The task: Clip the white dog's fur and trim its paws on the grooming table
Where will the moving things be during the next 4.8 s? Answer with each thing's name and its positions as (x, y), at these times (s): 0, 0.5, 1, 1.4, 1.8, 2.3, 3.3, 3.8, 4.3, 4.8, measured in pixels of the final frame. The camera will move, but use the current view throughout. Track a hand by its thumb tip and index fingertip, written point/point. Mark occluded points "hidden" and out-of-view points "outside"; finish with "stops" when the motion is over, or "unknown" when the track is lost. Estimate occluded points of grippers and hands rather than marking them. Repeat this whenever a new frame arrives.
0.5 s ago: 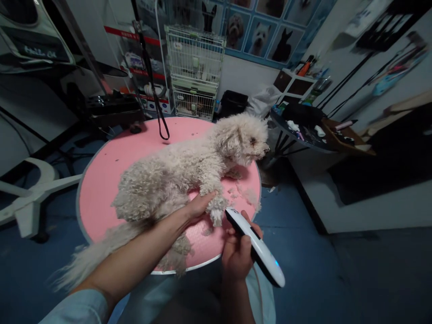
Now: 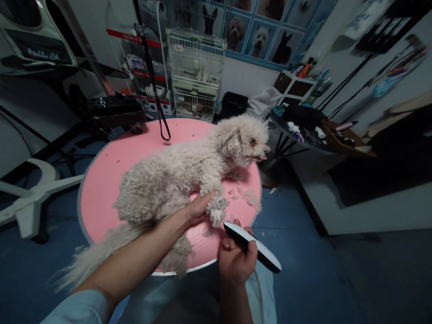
white and black electric pet clipper: (252, 246) (249, 236) (255, 237) (260, 267) (255, 268) (258, 267) (260, 275) (250, 256) (261, 275) (236, 269)
right hand: (252, 237)/(246, 227) (250, 229)/(244, 220) (254, 230)/(252, 221) (251, 255)/(251, 242) (243, 252)/(246, 240) (258, 265)/(249, 243) (259, 271)/(252, 244) (253, 254)/(243, 231) (238, 256)/(251, 244) (220, 247)/(232, 241)

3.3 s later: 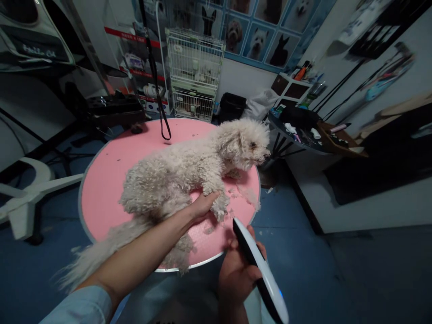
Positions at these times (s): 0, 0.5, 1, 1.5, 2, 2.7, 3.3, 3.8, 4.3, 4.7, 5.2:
white and black electric pet clipper: (260, 268) (251, 251) (262, 268) (237, 264) (254, 221) (262, 211) (233, 179) (259, 268) (247, 272) (253, 246) (256, 251)
right hand: (260, 265)/(253, 239) (253, 250)/(243, 228) (239, 251)/(251, 240) (221, 243)/(233, 237) (241, 229)/(240, 211) (245, 212)/(240, 201) (229, 191)/(230, 183) (238, 256)/(247, 239) (223, 248)/(236, 235) (231, 237)/(240, 225) (235, 245)/(237, 228)

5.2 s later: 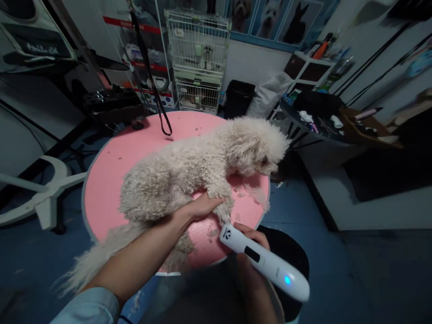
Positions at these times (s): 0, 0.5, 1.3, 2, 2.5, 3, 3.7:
white and black electric pet clipper: (264, 261) (247, 271) (248, 273) (251, 267) (256, 274) (239, 259) (256, 260)
right hand: (240, 253)/(243, 233) (223, 248)/(238, 235) (227, 252)/(243, 239) (230, 247)/(243, 236) (229, 257)/(239, 241) (222, 239)/(236, 228) (232, 243)/(248, 233)

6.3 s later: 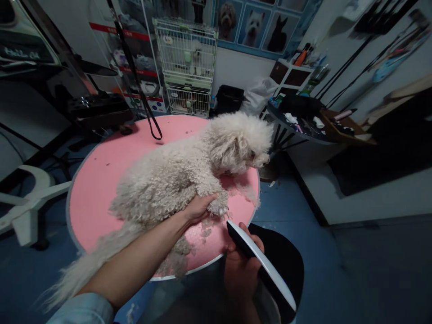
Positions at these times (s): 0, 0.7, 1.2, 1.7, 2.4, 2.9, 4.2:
white and black electric pet clipper: hidden hidden (238, 267) (245, 256) (236, 269) hidden (226, 263)

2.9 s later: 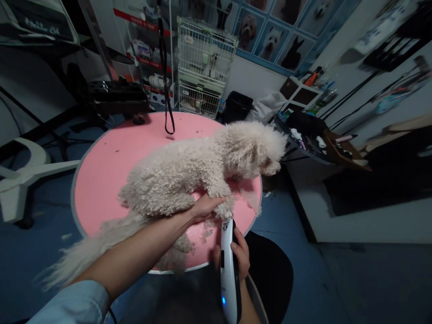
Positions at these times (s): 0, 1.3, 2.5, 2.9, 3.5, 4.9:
white and black electric pet clipper: hidden (226, 265) (247, 241) (237, 225) (226, 246) (253, 239)

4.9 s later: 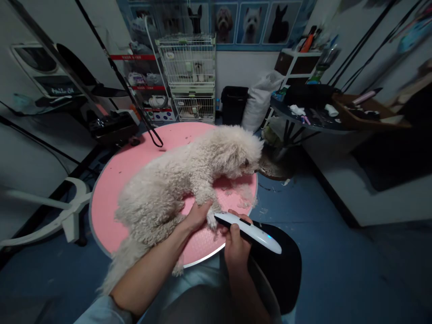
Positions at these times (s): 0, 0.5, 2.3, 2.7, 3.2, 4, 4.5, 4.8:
white and black electric pet clipper: (248, 231) (246, 224) (244, 237) (246, 244) (235, 276) (244, 221) (250, 237) (245, 247)
right hand: (234, 223)/(239, 218) (234, 218)/(239, 214) (239, 226)/(236, 224) (236, 234)/(239, 225) (222, 253)/(229, 249) (236, 234)/(234, 214) (239, 238)/(239, 224) (235, 239)/(236, 228)

